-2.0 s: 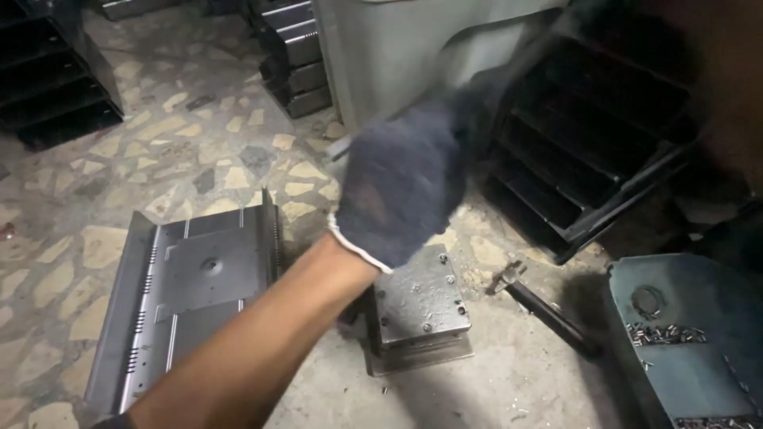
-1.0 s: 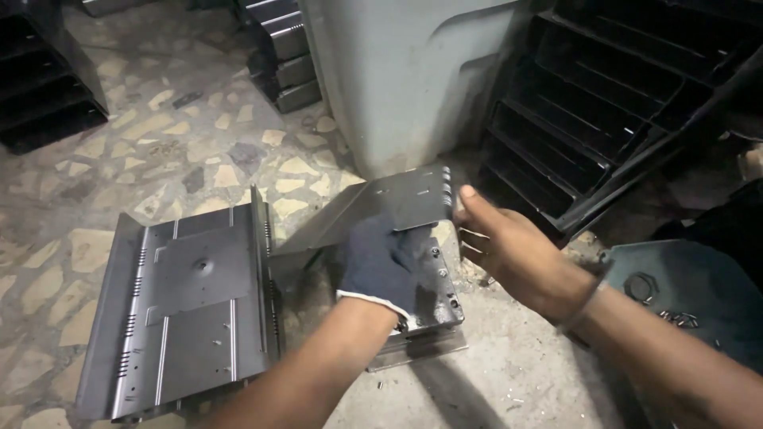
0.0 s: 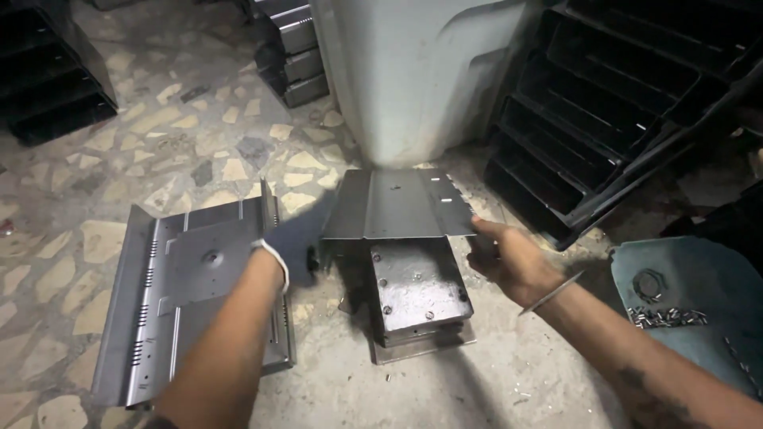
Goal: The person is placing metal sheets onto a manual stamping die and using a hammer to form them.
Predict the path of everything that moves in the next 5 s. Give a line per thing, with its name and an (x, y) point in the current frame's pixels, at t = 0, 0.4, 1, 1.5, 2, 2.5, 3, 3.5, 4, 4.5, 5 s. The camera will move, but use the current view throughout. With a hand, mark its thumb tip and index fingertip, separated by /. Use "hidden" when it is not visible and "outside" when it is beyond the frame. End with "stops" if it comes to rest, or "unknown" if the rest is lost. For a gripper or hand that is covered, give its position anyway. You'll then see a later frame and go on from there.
gray metal sheet with folded vented edges: (396, 203) (401, 222) (392, 218) (393, 223) (394, 224) (394, 226) (389, 234) stops
hammer with dark handle: (547, 295) (547, 295) (547, 295) (547, 295) (547, 295) (547, 295) (547, 295) (547, 295) (541, 294) (538, 316) (545, 287)
left hand: (335, 254)/(338, 204) (357, 253)/(353, 272) (349, 289)/(351, 265) (352, 290)/(360, 277) (354, 286)/(362, 282) (352, 288)/(358, 284) (350, 300)/(357, 290) (348, 316)/(354, 291) (338, 334)/(352, 295) (340, 330)/(350, 295) (345, 320)/(352, 295)
right hand: (478, 223)/(474, 232) (486, 251)/(476, 245) (472, 303)/(465, 254) (474, 300)/(464, 254) (475, 299)/(464, 254) (474, 298)/(463, 255) (473, 296)/(461, 256) (473, 295)/(461, 255) (537, 310)/(550, 292) (548, 350)/(558, 328) (530, 310)/(540, 314)

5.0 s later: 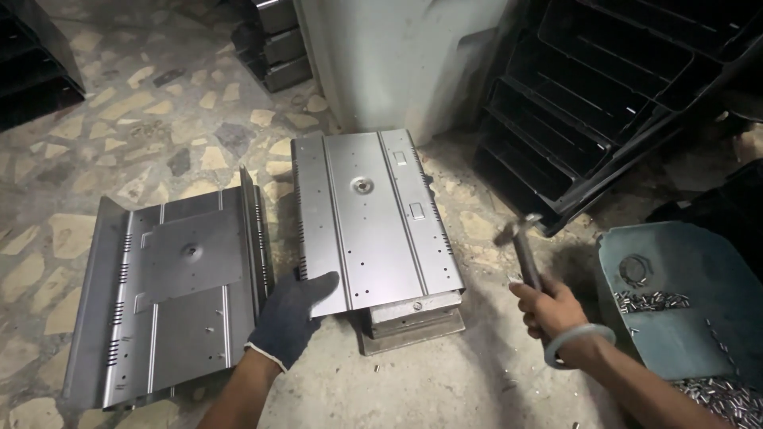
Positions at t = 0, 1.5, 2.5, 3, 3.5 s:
hammer with dark handle: (528, 265) (582, 239) (484, 254) (619, 100) (498, 219)
left hand: (327, 302)/(334, 277) (321, 290)/(330, 273) (320, 275)/(327, 270) (319, 292)/(330, 273) (323, 271)/(330, 266)
right hand: (513, 288)/(523, 293) (531, 281)/(542, 272) (477, 286)/(506, 293) (536, 156)/(534, 162) (489, 254)/(512, 255)

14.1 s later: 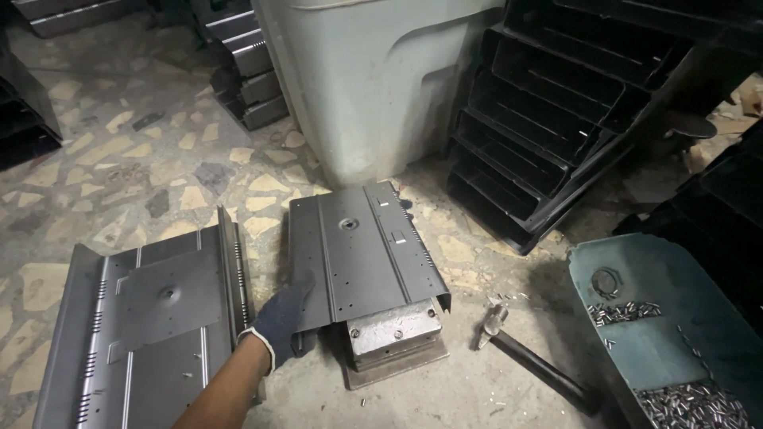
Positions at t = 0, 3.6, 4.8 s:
gray metal sheet with folded vented edges: (361, 251) (358, 249) (361, 172)
left hand: (311, 272)/(315, 301) (310, 272)/(319, 292) (310, 240)/(282, 160)

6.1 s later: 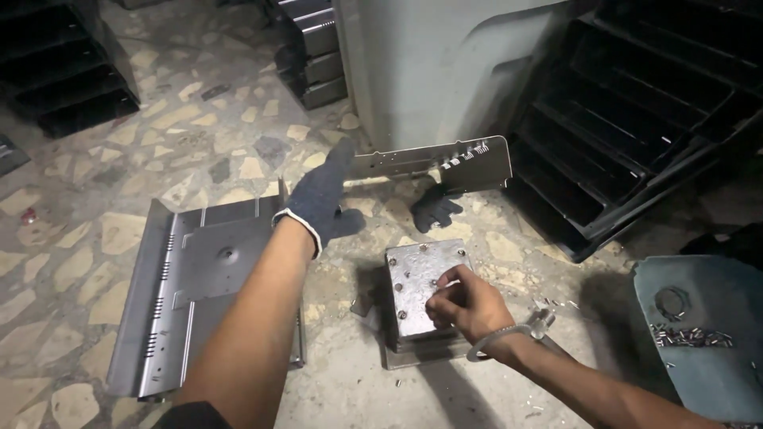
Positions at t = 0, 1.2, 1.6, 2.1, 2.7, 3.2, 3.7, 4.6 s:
gray metal sheet with folded vented edges: (420, 164) (404, 202) (414, 222) (420, 233) (425, 236) stops
left hand: (345, 147)/(349, 153) (337, 208)/(344, 212) (367, 251)/(368, 262) (385, 282)/(382, 275) (378, 286)/(379, 273) (386, 271)/(383, 275) (387, 266)/(379, 273) (384, 276)/(384, 273)
right hand: (433, 299)/(437, 287) (500, 207)/(522, 199) (486, 213)/(481, 244) (490, 268)/(507, 272) (491, 278)/(505, 282) stops

